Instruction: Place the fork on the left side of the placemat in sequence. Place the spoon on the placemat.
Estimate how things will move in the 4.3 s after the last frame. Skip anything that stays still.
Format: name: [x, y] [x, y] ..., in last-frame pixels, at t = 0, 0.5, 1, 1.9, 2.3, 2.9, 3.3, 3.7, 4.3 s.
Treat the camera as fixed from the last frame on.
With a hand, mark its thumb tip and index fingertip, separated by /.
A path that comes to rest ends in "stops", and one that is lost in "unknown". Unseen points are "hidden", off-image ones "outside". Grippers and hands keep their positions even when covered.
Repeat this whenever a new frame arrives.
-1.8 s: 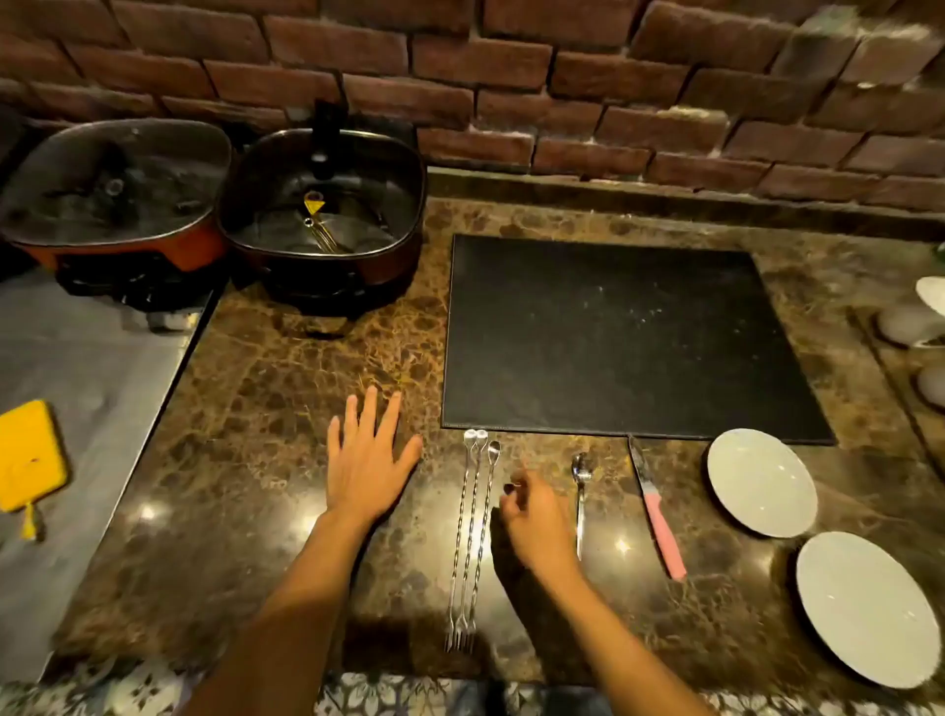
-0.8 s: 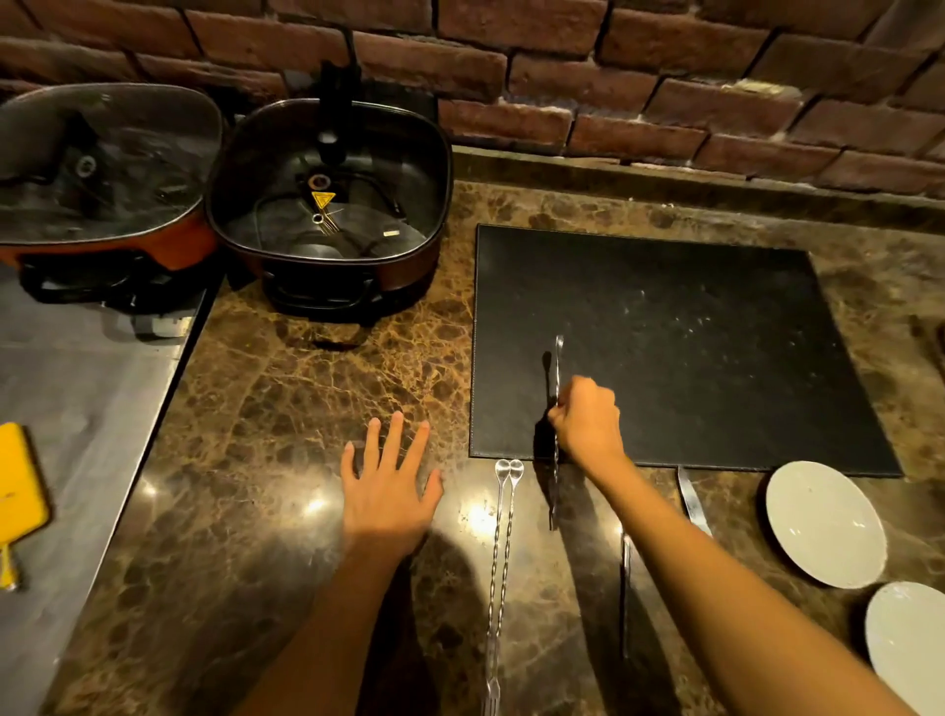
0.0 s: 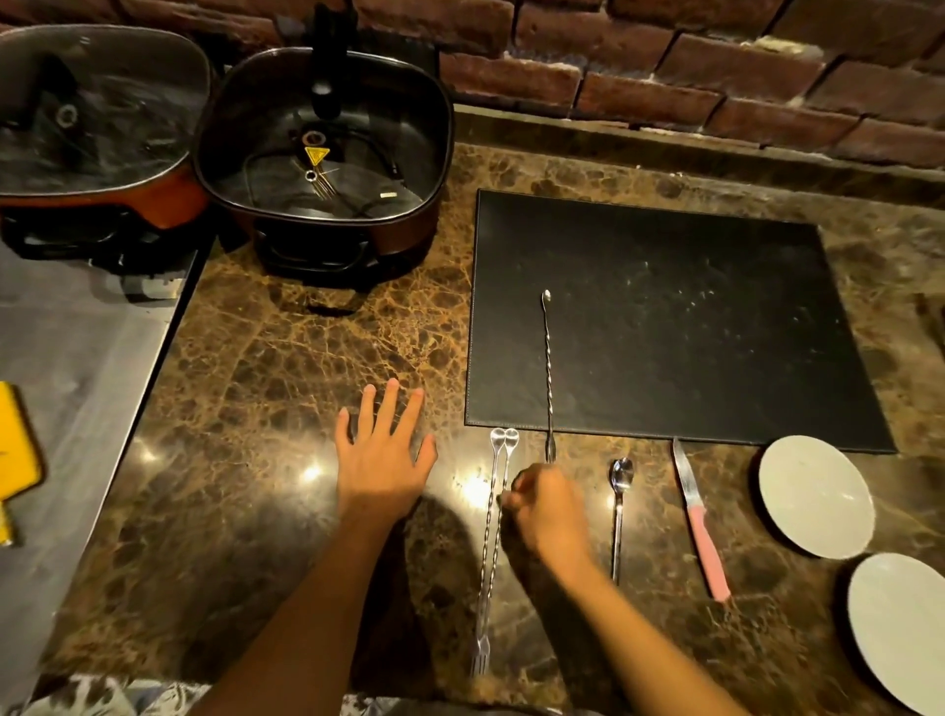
long twisted metal fork: [498, 546] [502, 546] [524, 397] [524, 375] stops
long twisted metal fork: [486, 546] [486, 546] [486, 546] [486, 547] [494, 473] [488, 374] stops
metal spoon: [617, 528] [617, 528] [617, 528] [617, 528] [617, 528] [617, 528] [617, 528] [646, 524] [627, 385]
left hand: [427, 435]/[412, 391] [424, 432]/[409, 392] [418, 434]/[408, 391] [421, 434]/[408, 391] [417, 434]/[408, 391] [421, 437]/[409, 392] [424, 435]/[406, 392] [592, 558]/[603, 504] [600, 560]/[609, 500]
right hand: [508, 493]/[514, 498] [519, 535]/[509, 540] [536, 375]/[532, 377] [504, 527]/[493, 521] [510, 460]/[501, 461] [498, 349]/[505, 354] [618, 487]/[620, 489] [643, 528]/[641, 517] [625, 386]/[628, 380]

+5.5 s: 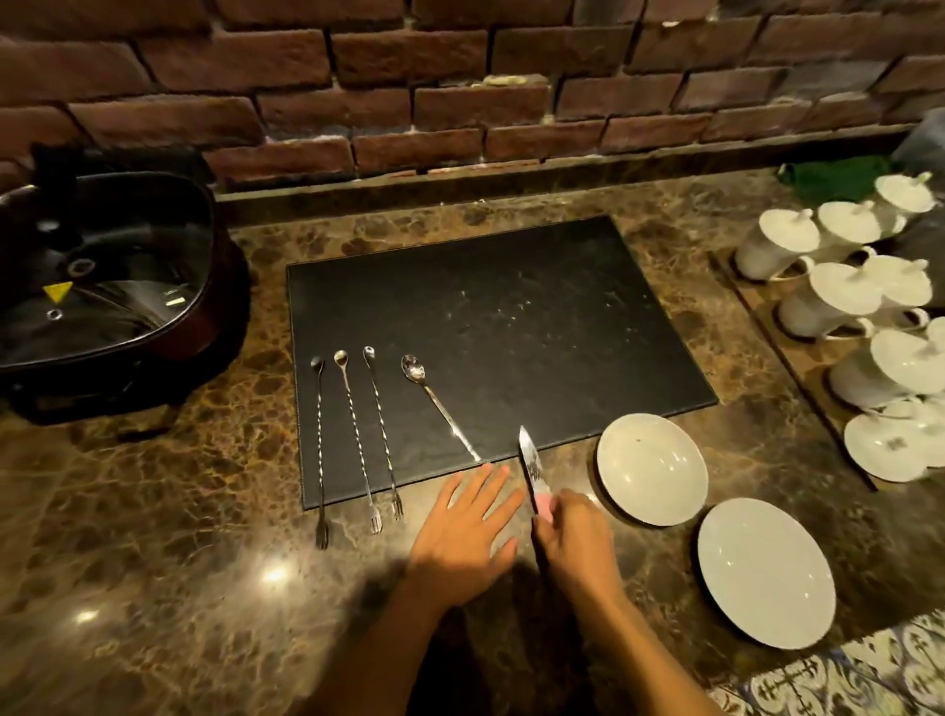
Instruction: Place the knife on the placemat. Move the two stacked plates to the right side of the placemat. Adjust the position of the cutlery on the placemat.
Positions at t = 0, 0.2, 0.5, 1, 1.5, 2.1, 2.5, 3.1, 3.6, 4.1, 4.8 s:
long twisted metal fork: [320, 449] [320, 449] [320, 449] [320, 449] [320, 449] [320, 449] [320, 449] [320, 449] [320, 449] [320, 449] [315, 422]
pink-handled knife: [542, 497] [519, 416] [501, 390] stops
white plate: [765, 571] [765, 571] [765, 571] [765, 571] [755, 565] [662, 473] [653, 464] [643, 362] stops
left hand: [509, 548]/[515, 498] [506, 551]/[515, 493] [512, 539]/[511, 498] [535, 526]/[529, 507] [709, 579]/[717, 571] [619, 497]/[651, 496] [616, 478]/[632, 472] [600, 371]/[607, 371] [310, 510]/[288, 494] [244, 471]/[228, 446] [248, 474]/[222, 443]
right hand: [538, 509]/[545, 516] [515, 427]/[526, 431] [495, 394]/[511, 394] [779, 486]/[765, 478] [808, 541]/[798, 536] [699, 446]/[685, 443] [689, 439]/[687, 450] [679, 348]/[676, 363] [631, 439]/[626, 448] [331, 431]/[322, 437] [321, 401]/[316, 406]

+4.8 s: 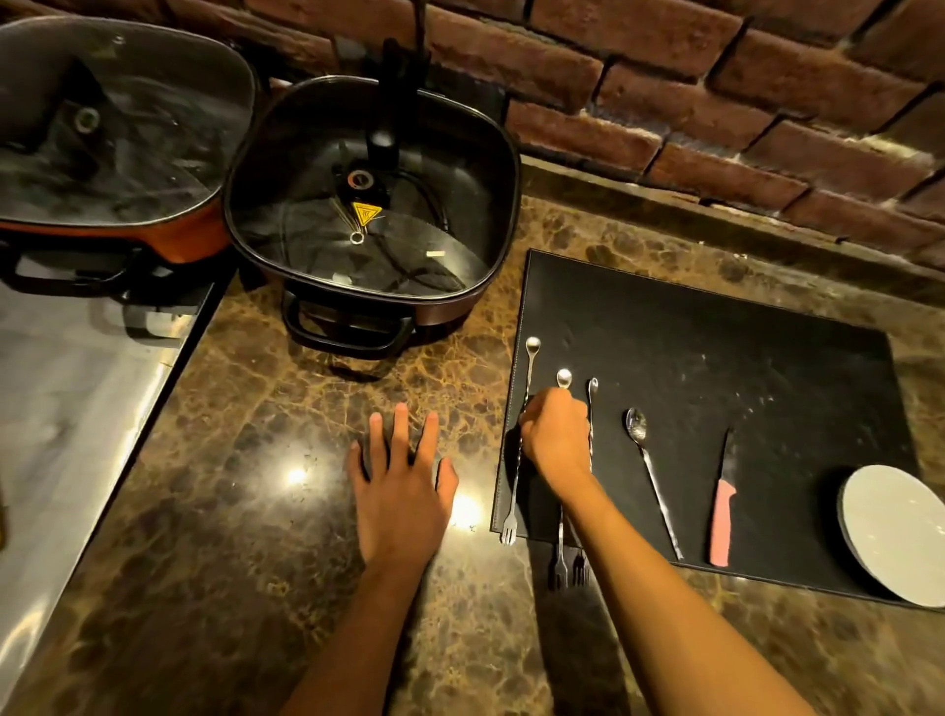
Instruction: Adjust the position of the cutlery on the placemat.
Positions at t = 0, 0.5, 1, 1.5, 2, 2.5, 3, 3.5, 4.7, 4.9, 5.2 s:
long twisted metal fork: [591, 465] [591, 465] [591, 465] [591, 465] [588, 481] [588, 457] [580, 441] stops
long twisted metal fork: [561, 480] [561, 480] [561, 477] [550, 434] stops
left hand: [443, 464]/[423, 417] [443, 462]/[425, 416] [441, 463]/[424, 417] [440, 461]/[424, 417] [441, 460]/[426, 419] [440, 461]/[425, 420] [438, 463]/[423, 422] [439, 462]/[424, 422] [563, 588]/[561, 536] [563, 588]/[558, 536] [627, 625]/[625, 574]
right hand: [542, 422]/[531, 423] [532, 403]/[528, 405] [570, 459]/[575, 464] [563, 415]/[559, 415] [568, 412]/[571, 419] [605, 455]/[596, 450] [592, 435]/[587, 431] [664, 458]/[670, 462] [664, 497]/[667, 490] stops

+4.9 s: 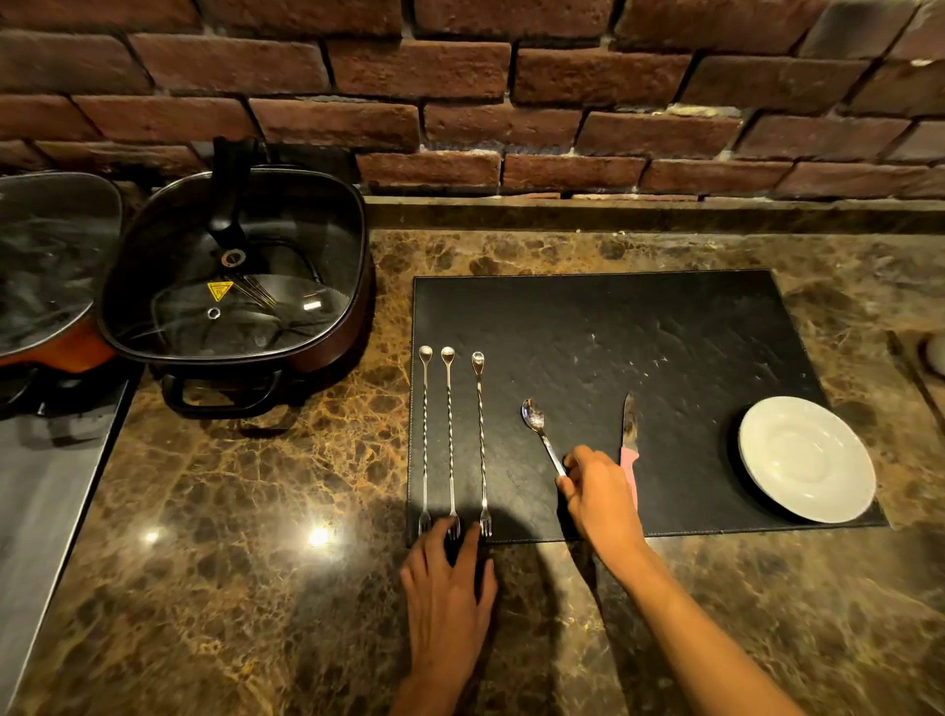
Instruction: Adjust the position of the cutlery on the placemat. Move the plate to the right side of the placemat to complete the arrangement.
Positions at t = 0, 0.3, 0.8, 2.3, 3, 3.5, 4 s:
metal spoon: [558, 464] [553, 459] [540, 430] [534, 436] stops
pink-handled knife: [629, 458] [629, 458] [629, 458] [623, 454] [604, 440] stops
white plate: [806, 458] [806, 458] [806, 458] [806, 458] [806, 458] [801, 459] [742, 426]
left hand: [493, 586]/[478, 537] [542, 607]/[539, 559] [581, 644]/[581, 563] [620, 674]/[612, 613] [649, 686]/[638, 610] [762, 485]/[739, 451] [718, 444]/[710, 414]
right hand: [567, 475]/[570, 469] [565, 472]/[567, 473] [551, 438]/[551, 438] [616, 469]/[631, 467] [655, 447]/[668, 460] [859, 478]/[847, 455] [790, 437]/[782, 415]

